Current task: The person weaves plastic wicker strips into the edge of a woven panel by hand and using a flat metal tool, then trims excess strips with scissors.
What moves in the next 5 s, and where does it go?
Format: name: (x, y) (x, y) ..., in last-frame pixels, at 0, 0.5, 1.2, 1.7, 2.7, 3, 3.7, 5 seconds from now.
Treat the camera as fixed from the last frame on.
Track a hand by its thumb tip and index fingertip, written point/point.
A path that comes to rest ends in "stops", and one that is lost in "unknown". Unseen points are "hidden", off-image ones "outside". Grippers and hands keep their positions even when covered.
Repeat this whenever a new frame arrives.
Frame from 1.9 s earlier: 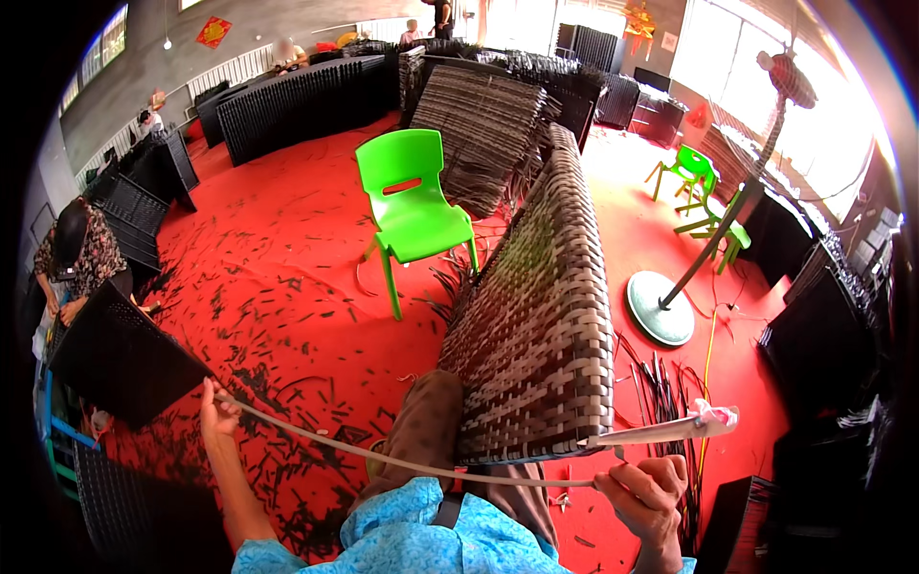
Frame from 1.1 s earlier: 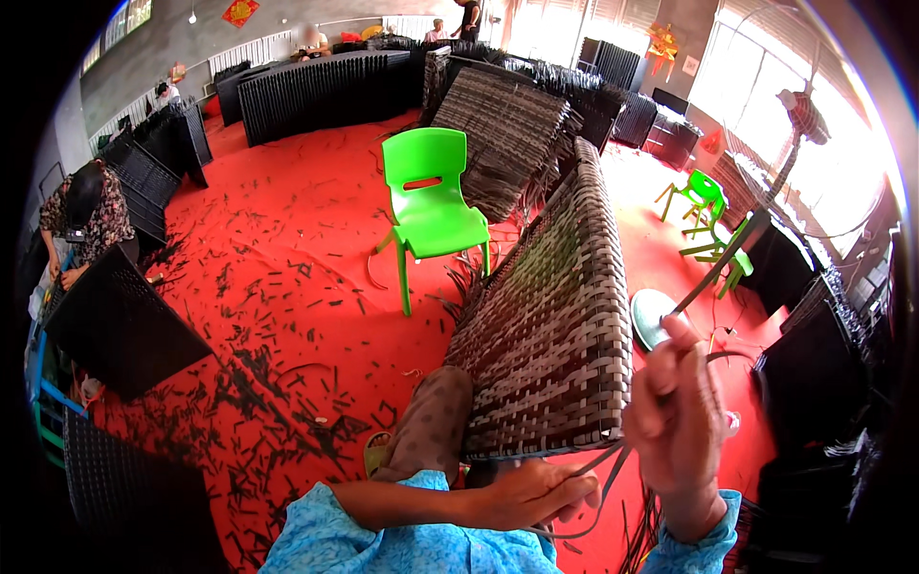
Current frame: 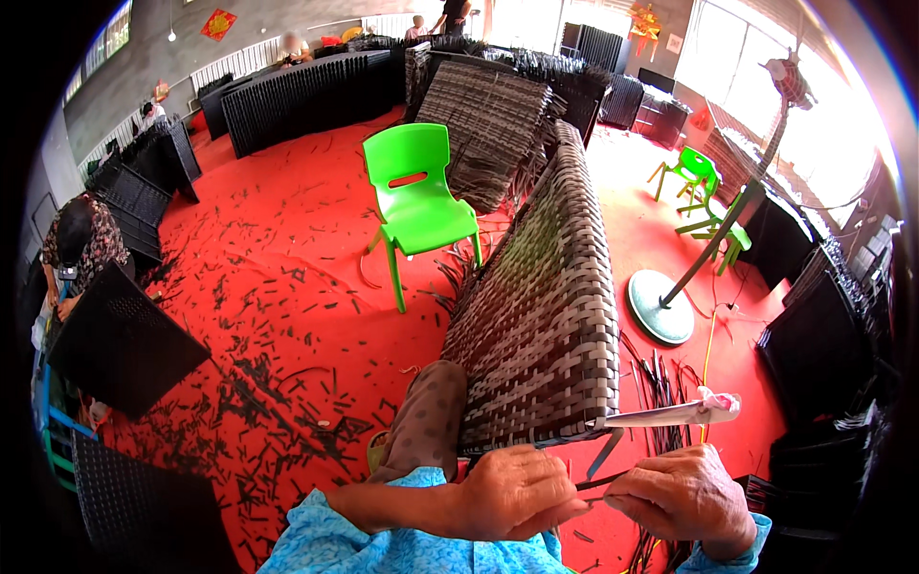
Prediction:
brown woven wicker panel: (541, 311) (541, 311) (541, 311) (541, 311) (541, 311) (541, 311) (557, 306) (567, 313)
long plastic wicker strip: (600, 482) (578, 491) (576, 496) (561, 535) (601, 472) (610, 476) (607, 471) (607, 497)
flat metal weaving tool with pink ribbon: (668, 415) (668, 415) (640, 422) (628, 431) (639, 422) (639, 422) (639, 422) (648, 423)
left hand: (582, 509)/(569, 493) (570, 493)/(562, 488) (525, 471)/(522, 458) (528, 489)/(531, 469) (576, 518)/(566, 476) (571, 449)/(564, 419) (582, 454)/(578, 413) (562, 413)/(541, 411)
right hand: (618, 502)/(621, 491) (609, 499)/(590, 475) (673, 442)/(670, 404) (657, 444)/(649, 419) (628, 465)/(637, 454) (639, 432)/(657, 437) (623, 424)/(639, 430) (680, 422)/(676, 415)

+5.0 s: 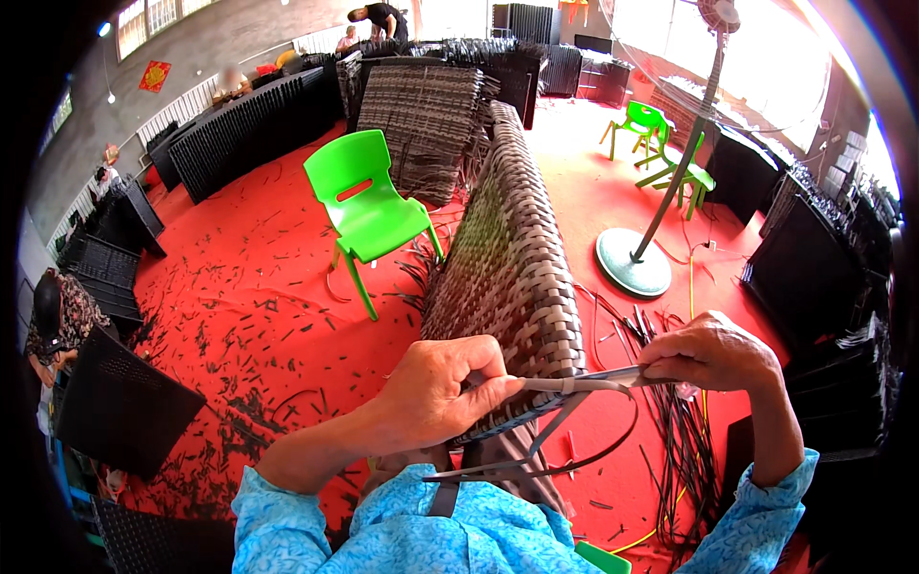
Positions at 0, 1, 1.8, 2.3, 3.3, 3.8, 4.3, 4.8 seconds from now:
brown woven wicker panel: (505, 265) (505, 265) (505, 265) (505, 265) (564, 275) (538, 274) (534, 274) (545, 273)
long plastic wicker strip: (582, 462) (482, 402) (463, 380) (433, 386) (592, 368) (565, 380) (501, 378) (540, 387)
flat metal weaving tool with pink ribbon: (617, 377) (657, 347) (649, 355) (631, 350) (657, 363) (618, 348) (576, 367) (612, 347)
left hand: (513, 383)/(492, 384) (204, 360)/(209, 356) (364, 364)/(338, 369) (325, 387)/(325, 376) (580, 402)/(585, 358) (560, 365)/(530, 368) (500, 404)/(507, 393) (530, 421)/(542, 403)
right hand: (651, 370)/(647, 364) (621, 374)/(611, 350) (580, 393)/(587, 349) (571, 389)/(556, 368) (580, 374)/(601, 363) (561, 375)/(548, 350) (525, 391)/(528, 358) (549, 378)/(549, 359)

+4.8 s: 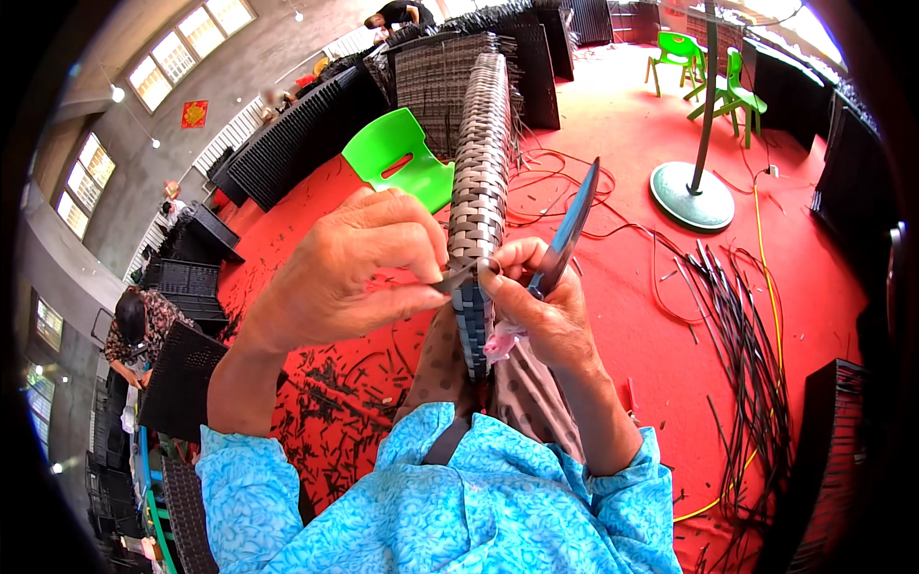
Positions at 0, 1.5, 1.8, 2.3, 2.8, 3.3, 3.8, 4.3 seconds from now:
brown woven wicker panel: (480, 179) (477, 187) (483, 184) (487, 197) (488, 195) (488, 199) (479, 209) (461, 220)
long plastic wicker strip: (457, 280) (459, 301) (476, 301) hidden hidden hidden hidden hidden
flat metal weaving tool with pink ribbon: (563, 241) (546, 296) (542, 318) (546, 298) (502, 354) (453, 368) (462, 391) (466, 364)
left hand: (433, 309)/(421, 282) (463, 302)/(458, 274) (474, 306)/(470, 282) (454, 305)/(447, 279) (446, 306)/(432, 263) (444, 300)/(432, 260) (420, 301)/(408, 260) (387, 296)/(376, 258)
right hand: (487, 278)/(489, 259) (465, 323)/(480, 266) (468, 330)/(480, 279) (481, 314)/(484, 275) (466, 331)/(476, 282) (457, 352)/(462, 295) (456, 357)/(467, 321) (470, 351)/(468, 317)

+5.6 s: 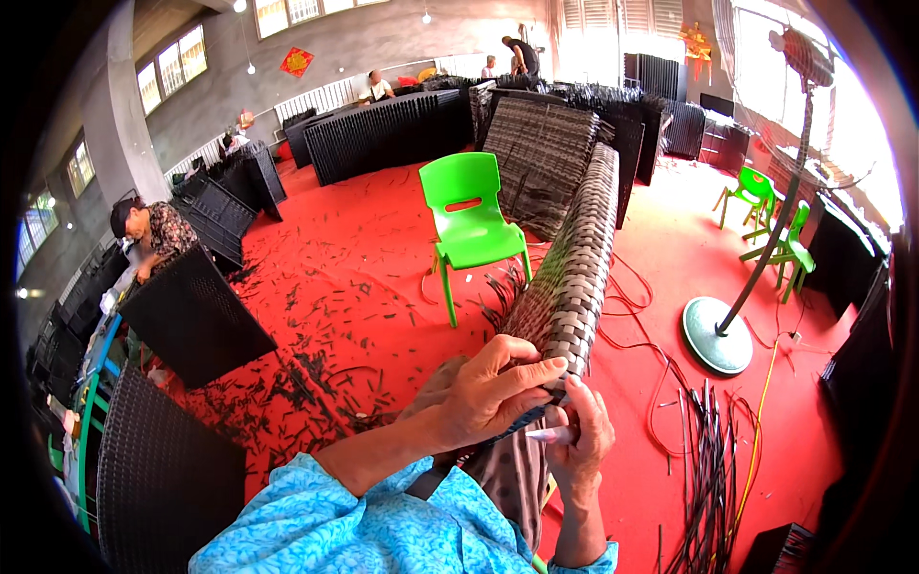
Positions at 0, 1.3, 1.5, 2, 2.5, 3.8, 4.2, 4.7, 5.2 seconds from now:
brown woven wicker panel: (567, 273) (543, 331) (543, 331) (543, 331) (543, 331) (591, 367) (604, 381) (563, 352) (566, 364)
long plastic wicker strip: hidden (492, 271) (564, 254) (575, 298) (593, 319) (733, 502) (738, 459) (686, 384) (701, 395)
flat metal weaving tool with pink ribbon: (554, 435) (696, 330) (602, 287) (710, 314) (768, 370) (752, 466) (746, 325) (661, 269) (686, 275)
left hand: (546, 396)/(559, 360) (444, 227)/(470, 199) (536, 183)/(548, 164) (488, 284)/(502, 274) (445, 295)/(444, 293) (505, 366)/(504, 364) (480, 392)/(468, 397) (433, 443)/(429, 462) (435, 426)/(440, 445)
right hand: (546, 403)/(568, 375) (630, 354)/(638, 327) (564, 335)/(555, 328) (695, 346)/(678, 356) (767, 394)/(749, 391) (759, 437)/(753, 450) (725, 330)/(727, 322) (649, 272)/(653, 283) (668, 293)/(659, 305)

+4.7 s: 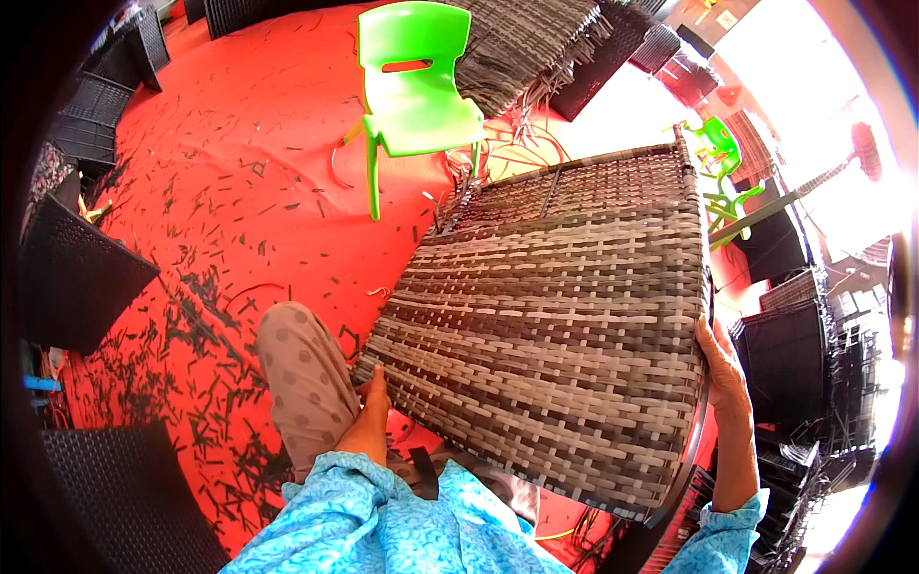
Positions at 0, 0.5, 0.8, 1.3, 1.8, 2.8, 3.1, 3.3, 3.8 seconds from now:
brown woven wicker panel: (553, 316) (557, 334) (547, 340) (490, 322) (457, 292) (420, 307) (439, 306) (421, 304) (476, 345)
long plastic wicker strip: (694, 445) (696, 428) (694, 467) hidden hidden (622, 451) (618, 419) (621, 437) (629, 482)
flat metal weaving tool with pink ribbon: (709, 309) (724, 318) hidden hidden hidden hidden (619, 305) (638, 360) (663, 460)
left hand: (374, 361)/(370, 379) (381, 353)/(384, 368) (359, 312)/(369, 312) (360, 206)/(350, 190) (284, 249)/(274, 195) (239, 340)/(247, 320) (225, 333)/(235, 323) (212, 330)/(216, 326) (375, 375)/(380, 373)
right hand: (703, 316)/(689, 306) (703, 331)/(682, 323) (688, 372)/(677, 361) (624, 427)/(600, 413) (598, 400)/(577, 389) (595, 324)/(581, 314) (600, 306)/(587, 299) unknown

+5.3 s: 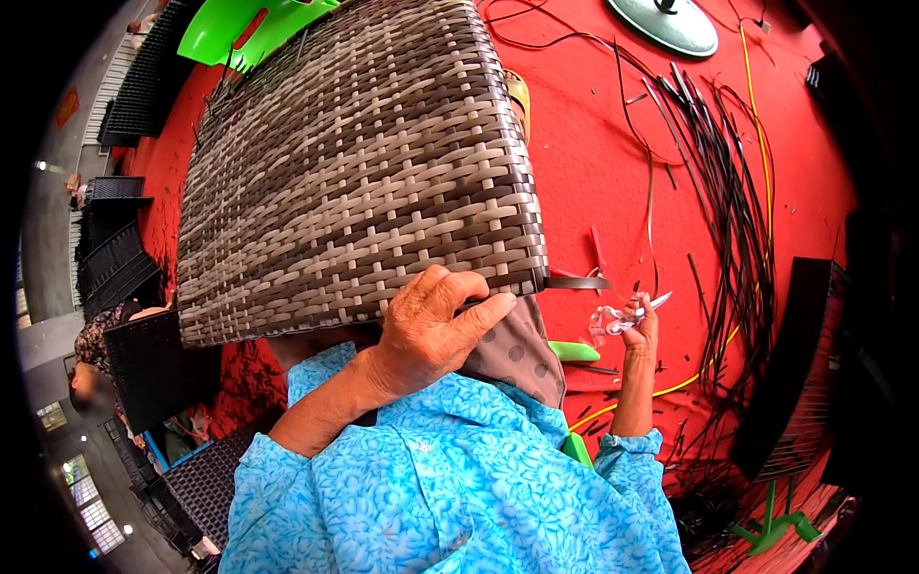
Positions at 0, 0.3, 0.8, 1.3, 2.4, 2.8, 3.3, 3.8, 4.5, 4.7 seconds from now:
brown woven wicker panel: (359, 179) (356, 180) (362, 183) (357, 170) (369, 180) (369, 180) (369, 180) (362, 196) (358, 202) (358, 202)
long plastic wicker strip: (589, 283) (589, 283) (589, 283) (604, 274) (497, 161) (548, 188) (598, 262) stops
flat metal weaving tool with pink ribbon: (639, 311) (622, 317) (629, 305) (589, 326) (551, 297) (552, 335) (553, 317) (572, 316) (551, 297) (532, 298)
left hand: (485, 311)/(512, 293) (486, 312)/(513, 294) (488, 308)/(509, 291) (544, 275)/(553, 254) (491, 289)/(483, 275) (546, 250)/(542, 242) (462, 258)/(465, 248) (473, 301)/(475, 283) (474, 300)/(479, 280) (473, 297)/(482, 276)
right hand: (645, 288)/(640, 292) (643, 292)/(633, 293) (635, 313)/(628, 308) (594, 333)/(600, 324) (556, 315)/(550, 312) (553, 350)/(560, 311) (585, 359)/(573, 319) (602, 365)/(579, 310) (607, 311)/(560, 282) (583, 297)/(559, 276)

